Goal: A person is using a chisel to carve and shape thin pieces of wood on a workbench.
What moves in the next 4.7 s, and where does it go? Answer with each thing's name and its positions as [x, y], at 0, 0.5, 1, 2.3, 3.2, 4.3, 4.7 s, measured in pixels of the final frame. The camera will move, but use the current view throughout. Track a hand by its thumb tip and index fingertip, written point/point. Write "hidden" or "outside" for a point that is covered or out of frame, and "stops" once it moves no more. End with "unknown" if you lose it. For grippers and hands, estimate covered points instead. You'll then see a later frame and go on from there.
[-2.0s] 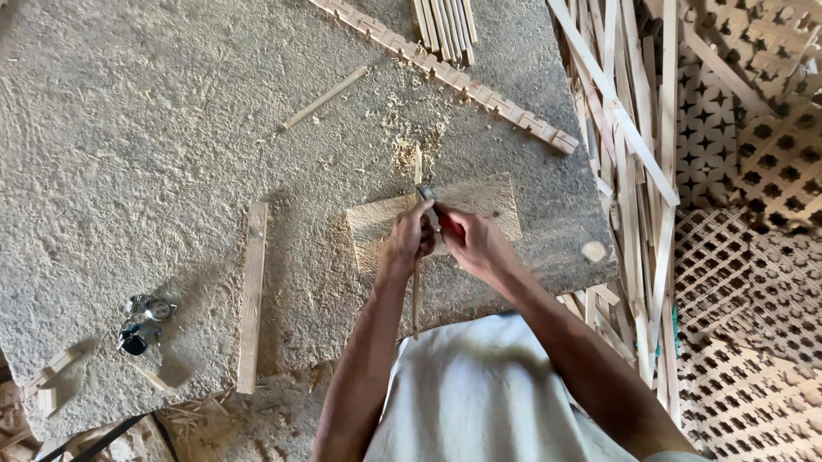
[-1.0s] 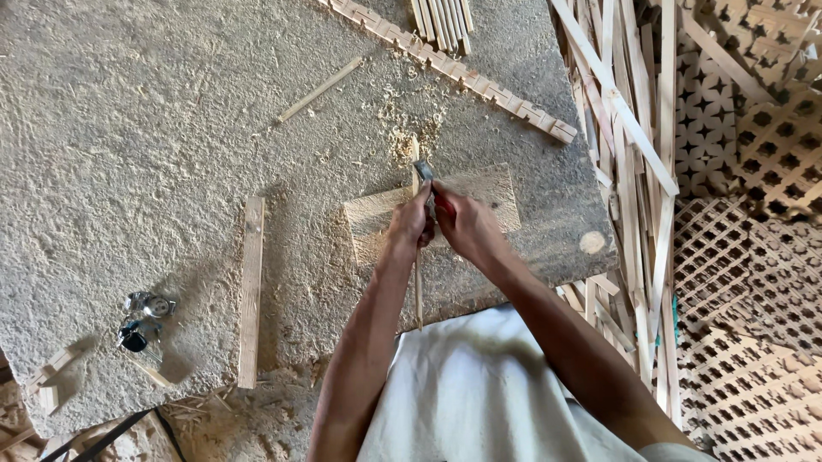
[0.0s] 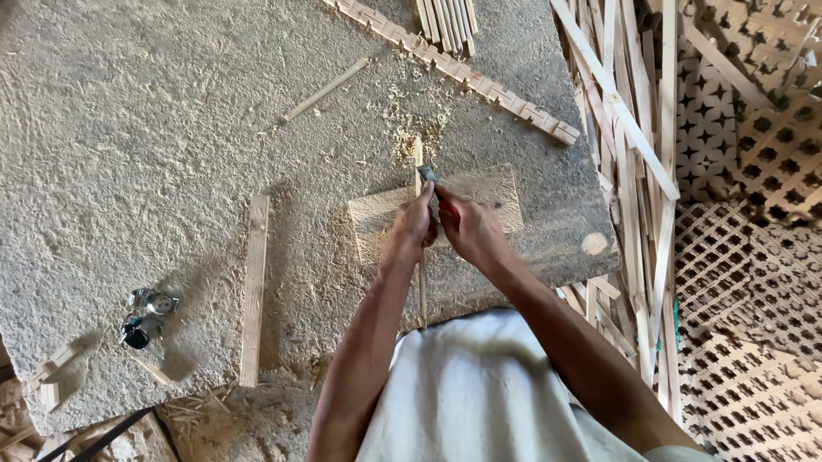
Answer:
red-handled chisel: [442, 198] [439, 177] [443, 205] [444, 204] [440, 196] [454, 212] [449, 207]
right hand: [437, 218]/[430, 193] [440, 189]/[431, 164] [444, 222]/[438, 212] [442, 220]/[435, 198] [438, 208]/[431, 185] [452, 227]/[448, 201] [446, 222]/[442, 200]

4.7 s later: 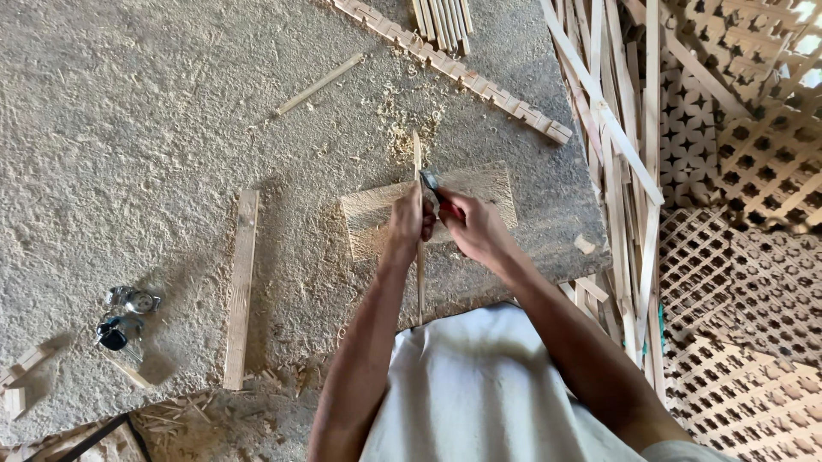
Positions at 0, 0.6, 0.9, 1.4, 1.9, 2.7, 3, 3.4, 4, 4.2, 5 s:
red-handled chisel: [444, 203] [445, 203] [442, 201] [439, 190] [436, 193] [437, 200] [436, 199] [434, 200] [431, 185] [430, 183] [438, 210]
left hand: [416, 182]/[430, 208] [428, 183]/[436, 214] [427, 182]/[424, 212] [431, 178]/[419, 209] [411, 176]/[405, 213] [421, 183]/[409, 215] [423, 181]/[411, 214] [422, 179]/[411, 212] [418, 182]/[406, 212] [412, 178]/[406, 210] [416, 185]/[423, 215]
right hand: [442, 217]/[437, 196] [444, 215]/[439, 193] [440, 214]/[434, 194] [435, 207]/[428, 181] [437, 205]/[429, 187] [437, 215]/[428, 197] [433, 213]/[428, 192] [429, 211]/[428, 189] [428, 198]/[425, 174] [428, 193]/[426, 172] [438, 226]/[430, 201]

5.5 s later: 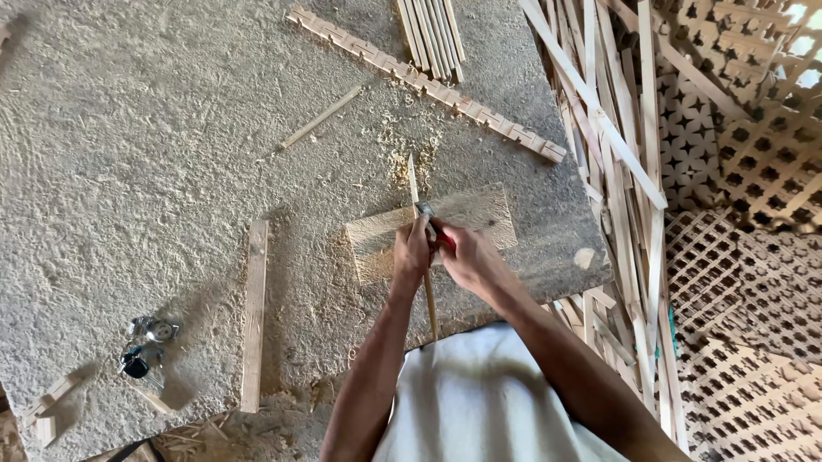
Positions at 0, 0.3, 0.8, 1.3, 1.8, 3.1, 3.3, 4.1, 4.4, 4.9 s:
red-handled chisel: [439, 234] [436, 231] [435, 220] [442, 226] [443, 231] [434, 228] [433, 225] stops
thin pointed wooden stick: [423, 248] [422, 247] [422, 244] [421, 245] [413, 243] [413, 234] [412, 233] [410, 228] stops
left hand: [425, 213]/[428, 237] [423, 213]/[428, 239] [430, 213]/[440, 240] [410, 207]/[427, 237] [409, 226]/[434, 245] [419, 207]/[420, 235] [417, 204]/[417, 234] [419, 203]/[406, 233] stops
right hand: [438, 245]/[431, 234] [436, 247]/[430, 241] [433, 226]/[431, 205] [444, 236]/[435, 215] [443, 243]/[438, 221] [429, 241]/[420, 218] [429, 238]/[418, 215] [425, 234]/[419, 217] [430, 239]/[422, 217] [424, 234]/[418, 210]

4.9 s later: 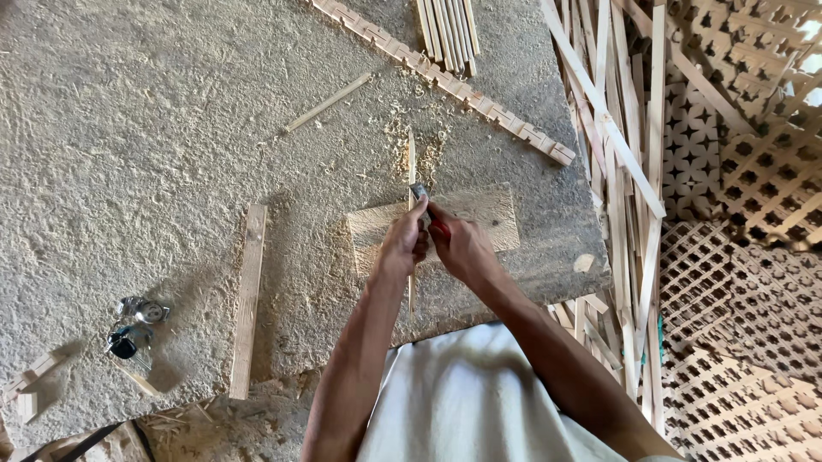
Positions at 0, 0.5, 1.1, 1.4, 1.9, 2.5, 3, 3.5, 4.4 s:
red-handled chisel: [434, 218] [435, 216] [439, 219] [437, 216] [437, 214] [435, 201] [460, 245] [480, 255] [463, 240]
thin pointed wooden stick: [411, 222] [415, 225] [414, 223] [414, 223] [415, 226] [415, 226] [419, 225] [428, 233] [421, 223]
left hand: [425, 194]/[413, 228] [429, 190]/[425, 224] [425, 201]/[409, 229] [425, 201]/[412, 230] [427, 197]/[421, 229] [427, 195]/[439, 224] [416, 209]/[421, 231] [434, 232]/[429, 219] [426, 230]/[413, 201]
right hand: [428, 231]/[423, 206] [431, 227]/[425, 205] [435, 232]/[431, 208] [431, 230]/[427, 211] [429, 228]/[423, 203] [426, 210]/[420, 188] [455, 264]/[444, 234] [491, 283]/[479, 239] [464, 261]/[465, 228]

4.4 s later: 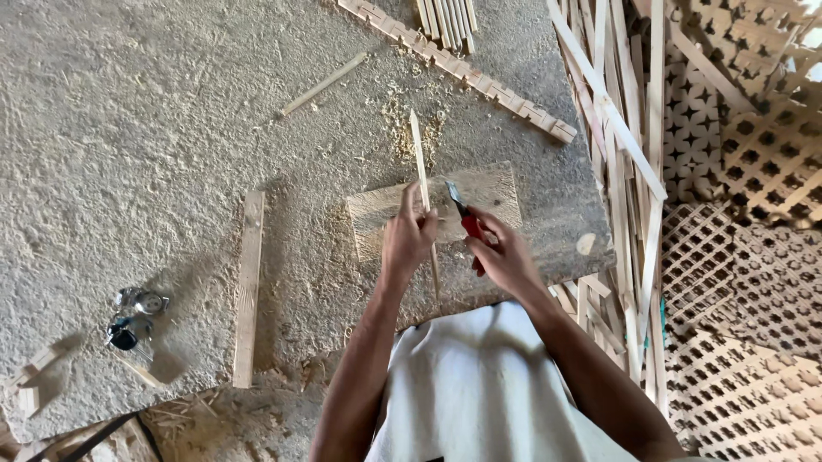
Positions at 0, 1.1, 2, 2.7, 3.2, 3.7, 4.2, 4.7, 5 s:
red-handled chisel: [467, 221] [437, 176] [438, 177] [435, 171] [437, 175] [435, 173] [432, 168] stops
right hand: [469, 242]/[470, 209] [442, 193]/[435, 166] [441, 189]/[431, 162] [437, 181]/[431, 157] [439, 189]/[430, 164] [436, 183]/[428, 158] [429, 179]/[423, 154] stops

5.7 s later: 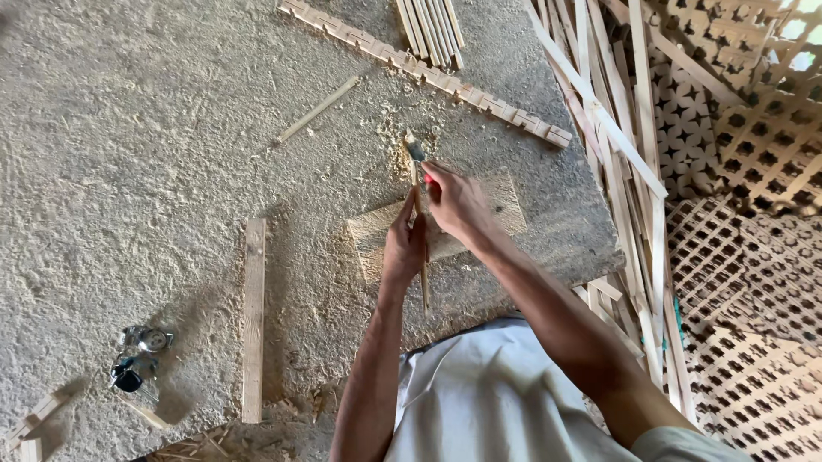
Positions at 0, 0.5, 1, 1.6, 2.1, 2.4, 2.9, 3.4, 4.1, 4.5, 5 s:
red-handled chisel: [428, 178] [428, 174] [440, 184] [467, 187] [470, 194] [470, 194] [470, 194] [470, 194] [460, 200] [444, 185] [441, 185]
thin pointed wooden stick: [417, 221] [419, 223] [419, 219] [431, 215] [434, 211] [436, 217] [432, 217] [418, 215] [423, 220] stops
left hand: [421, 218]/[415, 189] [427, 217]/[421, 187] [421, 221]/[415, 192] [434, 227]/[420, 196] [440, 224]/[429, 194] [445, 229]/[433, 204] [434, 233]/[429, 209] [418, 228]/[415, 207] [431, 230]/[416, 200] [434, 226]/[424, 198] [430, 194]/[412, 175]
right hand: [432, 190]/[421, 167] [428, 185]/[420, 162] [442, 194]/[433, 173] [488, 193]/[492, 164] [462, 147]/[464, 129] [438, 130]/[435, 138] [452, 122]/[435, 127] [454, 162]/[459, 143] [468, 216]/[461, 186] [451, 201]/[443, 175] [443, 196]/[437, 175]

